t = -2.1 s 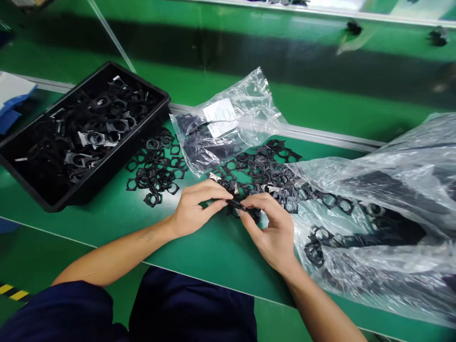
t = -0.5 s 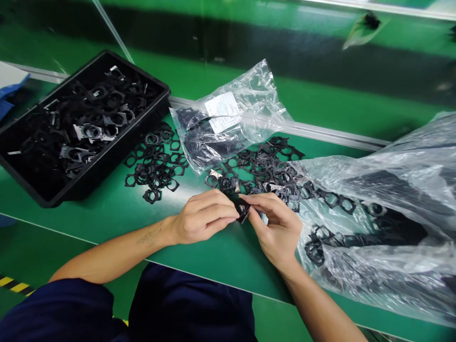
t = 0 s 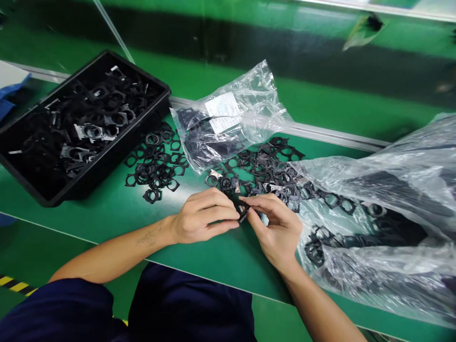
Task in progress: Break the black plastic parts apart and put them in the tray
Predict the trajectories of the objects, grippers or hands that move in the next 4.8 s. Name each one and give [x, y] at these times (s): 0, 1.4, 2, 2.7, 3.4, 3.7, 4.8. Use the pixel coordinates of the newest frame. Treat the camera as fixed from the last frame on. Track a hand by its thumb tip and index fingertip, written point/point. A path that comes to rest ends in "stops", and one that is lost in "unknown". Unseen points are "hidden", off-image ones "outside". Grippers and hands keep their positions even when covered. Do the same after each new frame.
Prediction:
black plastic ring part: [242, 210] [238, 207] stops
left hand: [238, 220]/[239, 218] [236, 210]/[234, 204] [236, 210]/[233, 207] [236, 205]/[239, 198] [237, 200]/[231, 196] [238, 202]/[233, 196] [236, 202]/[233, 199]
right hand: [248, 205]/[242, 201] [241, 204]/[248, 211] [239, 202]/[246, 210] [238, 205]/[235, 204] [240, 204]/[237, 205] [239, 206]/[235, 206] [237, 204]/[237, 218]

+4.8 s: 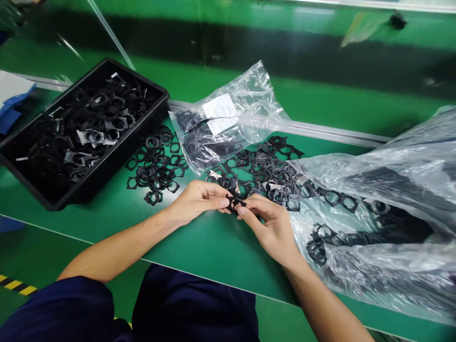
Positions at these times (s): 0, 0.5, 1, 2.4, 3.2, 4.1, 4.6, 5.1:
black plastic ring part: [235, 204] [234, 207] [234, 207] [235, 205] [224, 186] hidden hidden hidden
left hand: [235, 202]/[232, 199] [233, 210]/[227, 211] [233, 207]/[233, 207] [231, 202]/[227, 201] [213, 186]/[214, 184] [178, 163]/[183, 161] [175, 162]/[182, 157] [216, 181]/[227, 179]
right hand: [236, 203]/[236, 218] [234, 203]/[235, 220] [235, 207]/[235, 220] [237, 212]/[236, 203] [257, 194]/[250, 184] [260, 189]/[250, 181] [244, 197]/[244, 183] [245, 202]/[253, 196]

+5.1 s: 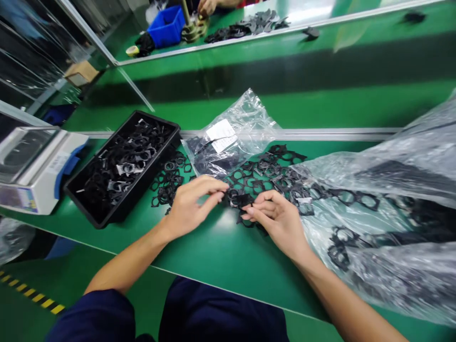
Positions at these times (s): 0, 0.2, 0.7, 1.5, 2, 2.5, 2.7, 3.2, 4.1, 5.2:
black plastic ring part: [243, 201] [245, 207] [239, 206] [240, 207] [237, 210] [233, 212] [233, 212] [238, 208] [239, 209] [242, 208]
left hand: [220, 191]/[229, 188] [241, 202]/[247, 203] [229, 204]/[235, 204] [231, 206]/[235, 210] [230, 204]/[234, 205] [231, 204]/[235, 206] [231, 205]/[235, 206] [232, 209]/[230, 204] [234, 208]/[234, 206] [231, 205]/[236, 203]
right hand: [246, 207]/[257, 202] [246, 207]/[250, 203] [242, 208]/[248, 207] [242, 205]/[241, 206] [239, 208]/[247, 211] [232, 214]/[240, 217] [233, 215]/[240, 217] [243, 212]/[243, 217] [247, 212]/[245, 214] [244, 205]/[253, 202]

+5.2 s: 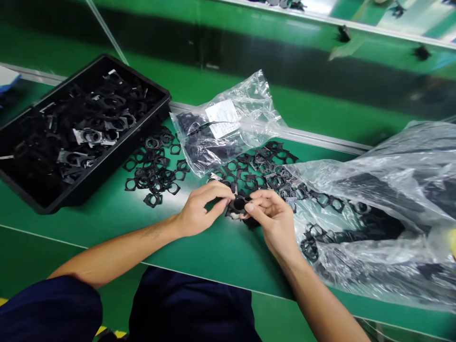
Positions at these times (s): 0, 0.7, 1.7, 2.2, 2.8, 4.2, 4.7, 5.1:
left hand: [227, 199]/[234, 198] [232, 203]/[232, 203] [237, 215]/[235, 209] [235, 214]/[233, 209] [239, 203]/[232, 201] [236, 199]/[235, 198] [237, 204]/[233, 199] [238, 208]/[234, 203]
right hand: [242, 201]/[249, 198] [244, 207]/[244, 210] [241, 205]/[250, 211] [242, 205]/[251, 212] [242, 203]/[250, 211] [240, 208]/[238, 215] stops

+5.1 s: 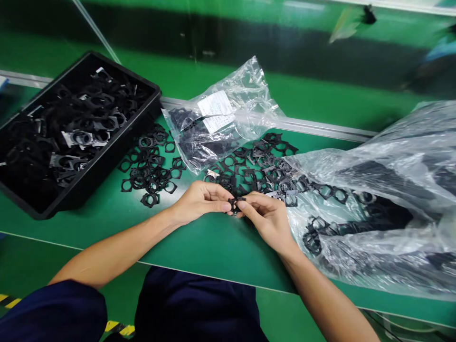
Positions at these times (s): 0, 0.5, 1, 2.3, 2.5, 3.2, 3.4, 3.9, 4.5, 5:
black plastic ring part: [235, 205] [236, 204] [236, 205] [236, 200] [236, 204] [234, 201] [235, 203] [239, 205] [226, 187] hidden
left hand: [236, 204]/[232, 200] [233, 205]/[231, 206] [233, 204]/[234, 204] [234, 198]/[232, 194] [235, 197]/[231, 194] [229, 199]/[228, 198] [227, 199]/[228, 199] [230, 204]/[236, 201] [226, 182]/[220, 182] [66, 86]/[66, 90]
right hand: [236, 202]/[236, 209] [237, 201]/[237, 210] [237, 203]/[237, 211] [238, 202]/[242, 202] [239, 201]/[242, 201] [237, 205]/[236, 200] [237, 208]/[235, 200] [242, 202]/[238, 200] [248, 194]/[244, 191] [231, 205]/[228, 201]

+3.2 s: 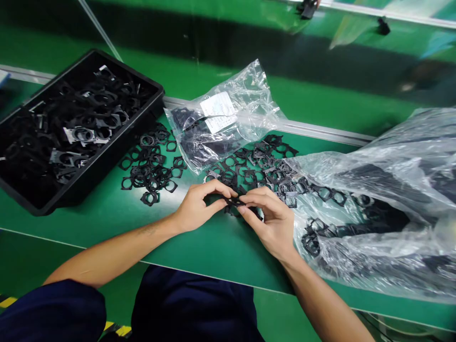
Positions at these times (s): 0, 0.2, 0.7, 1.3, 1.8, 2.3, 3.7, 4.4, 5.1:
black plastic ring part: [234, 201] [235, 204] [239, 206] [227, 187] hidden hidden hidden hidden hidden
left hand: [229, 200]/[229, 198] [227, 200]/[229, 199] [231, 205]/[237, 202] [227, 182]/[221, 182] [70, 84]/[70, 88] [161, 168]/[166, 170] [242, 200]/[239, 201] [234, 195]/[245, 196] [232, 197]/[245, 200]
right hand: [237, 206]/[236, 200] [237, 208]/[236, 200] [243, 202]/[239, 201] [249, 195]/[244, 191] [231, 206]/[228, 202] [236, 204]/[228, 200] [244, 198]/[243, 198] [242, 201]/[247, 202] [242, 202]/[247, 204]

